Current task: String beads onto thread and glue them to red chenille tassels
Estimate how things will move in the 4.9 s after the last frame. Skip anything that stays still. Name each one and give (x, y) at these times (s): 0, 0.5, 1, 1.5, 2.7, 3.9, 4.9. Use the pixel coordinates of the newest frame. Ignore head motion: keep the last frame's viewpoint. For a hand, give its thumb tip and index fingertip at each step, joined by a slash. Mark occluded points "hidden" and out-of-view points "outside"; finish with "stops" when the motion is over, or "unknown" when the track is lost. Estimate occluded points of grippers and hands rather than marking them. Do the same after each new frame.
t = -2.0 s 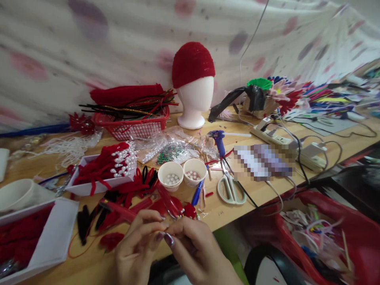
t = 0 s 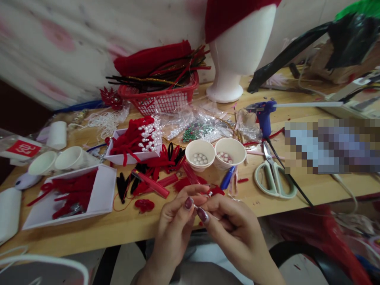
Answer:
red beaded tassel ornament with white cord: (214, 192) (214, 192) (213, 194) (213, 192) (213, 194) (212, 193) (215, 206)
left hand: (192, 197)/(201, 200) (194, 198)/(190, 200) (195, 200)/(193, 201) (189, 198)/(188, 196) (191, 201)/(189, 203) (184, 195)/(184, 199) (183, 194)/(179, 194)
right hand: (199, 211)/(202, 227) (199, 211)/(190, 214) (199, 212)/(194, 219) (201, 210)/(192, 209) (202, 211)/(190, 206) (201, 211)/(192, 202) (269, 172)/(270, 168)

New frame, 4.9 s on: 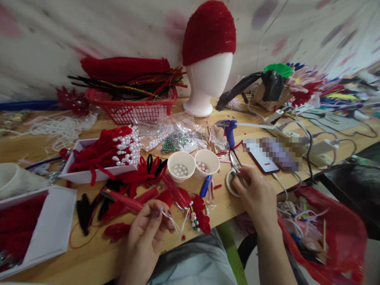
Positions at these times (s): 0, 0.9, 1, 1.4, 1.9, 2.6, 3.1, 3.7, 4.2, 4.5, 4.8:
red beaded tassel ornament with white cord: (198, 215) (198, 218) (199, 217) (198, 216) (197, 217) (194, 203) stops
thin threading wire: hidden (231, 186) (226, 187) (214, 188) (211, 210) hidden hidden hidden hidden hidden hidden
right hand: (236, 177)/(236, 174) (236, 190)/(240, 192) (229, 193)/(234, 194) (219, 190)/(214, 186) (218, 206)/(214, 203) (176, 216)/(169, 218) (175, 216)/(167, 220) stops

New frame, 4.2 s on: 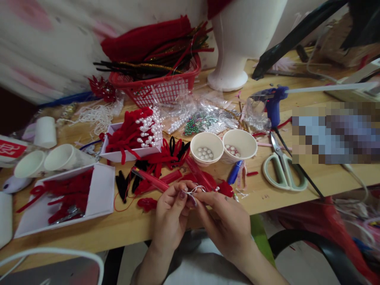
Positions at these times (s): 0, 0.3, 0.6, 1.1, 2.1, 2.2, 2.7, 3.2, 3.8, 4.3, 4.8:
left hand: (190, 191)/(188, 189) (190, 190)/(189, 190) (189, 191)/(186, 192) (189, 196)/(189, 200) (200, 204)/(202, 206) (197, 203)/(201, 206) (193, 200)/(197, 205) (196, 201)/(197, 209) (199, 206)/(196, 209) (192, 210)/(191, 214) (194, 218)/(193, 221)
right hand: (199, 200)/(192, 203) (199, 200)/(193, 203) (197, 202)/(194, 205) (203, 206)/(197, 211) (215, 207)/(210, 218) (214, 208)/(210, 218) (210, 209)/(208, 221) (211, 208)/(207, 220) (211, 211)/(208, 221) (217, 212)/(215, 219) (207, 226)/(200, 222)

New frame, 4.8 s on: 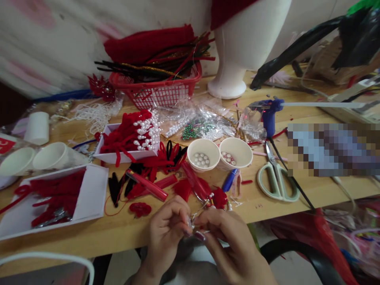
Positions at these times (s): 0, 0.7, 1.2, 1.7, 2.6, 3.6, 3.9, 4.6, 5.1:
left hand: (187, 226)/(185, 229) (195, 236)/(186, 223) (191, 238)/(191, 234) (192, 233)/(192, 235) (191, 224)/(197, 222) (187, 220)/(193, 227) (188, 223)/(194, 228) (186, 217)/(192, 224) (187, 218)/(192, 223)
right hand: (200, 235)/(193, 231) (201, 226)/(202, 233) (199, 234)/(201, 240) (197, 231)/(202, 239) (207, 230)/(201, 233) (206, 229)/(201, 231) (207, 227)/(201, 228) (203, 227)/(199, 229) (204, 222)/(200, 228)

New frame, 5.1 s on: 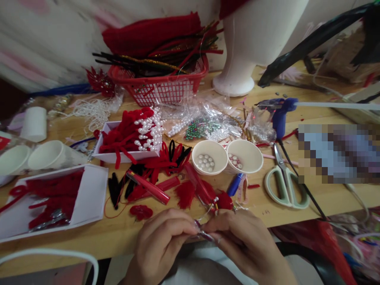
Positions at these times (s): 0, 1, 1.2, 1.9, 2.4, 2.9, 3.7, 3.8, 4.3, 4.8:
red beaded tassel ornament with white cord: (221, 203) (220, 202) (220, 202) (220, 203) (220, 200) (222, 200) (226, 207) stops
thin threading wire: hidden (214, 241) (213, 240) (207, 236) (200, 221) (199, 219) (184, 217) stops
left hand: (192, 228)/(197, 234) (189, 227)/(197, 232) (189, 224)/(196, 229) (182, 219)/(193, 227) (192, 212)/(195, 211) (189, 205)/(190, 209) (179, 209)/(178, 210) (178, 209)/(179, 211) (182, 211)/(180, 212) (183, 212)/(179, 214)
right hand: (210, 233)/(206, 238) (209, 233)/(203, 236) (208, 232)/(201, 234) (206, 228)/(198, 231) (203, 215)/(198, 220) (202, 214)/(194, 215) (194, 222)/(181, 222) (195, 223)/(180, 220) (196, 220)/(182, 223) (195, 223)/(184, 228)

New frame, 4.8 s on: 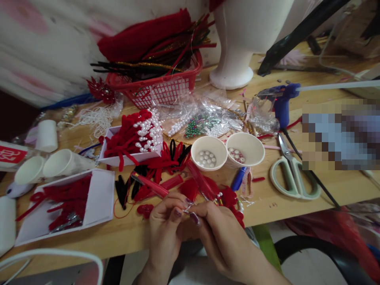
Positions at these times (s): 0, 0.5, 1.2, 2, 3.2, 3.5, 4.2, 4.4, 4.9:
red beaded tassel ornament with white cord: (229, 203) (229, 203) (230, 205) (231, 206) (228, 207) (228, 207) (229, 211) (229, 212) (227, 214)
left hand: (184, 208)/(182, 211) (185, 209)/(183, 212) (187, 210)/(189, 212) (190, 218)/(195, 222) (189, 225)/(187, 225) (188, 225)/(192, 226) (183, 231)/(183, 236) (180, 233)/(182, 238) (178, 241)/(173, 233)
right hand: (199, 219)/(188, 224) (198, 218)/(186, 222) (200, 216)/(191, 220) (208, 229)/(200, 239) (201, 234)/(194, 240) (202, 229)/(203, 242) (202, 236)/(205, 253) (200, 240)/(203, 258) (201, 241)/(203, 260)

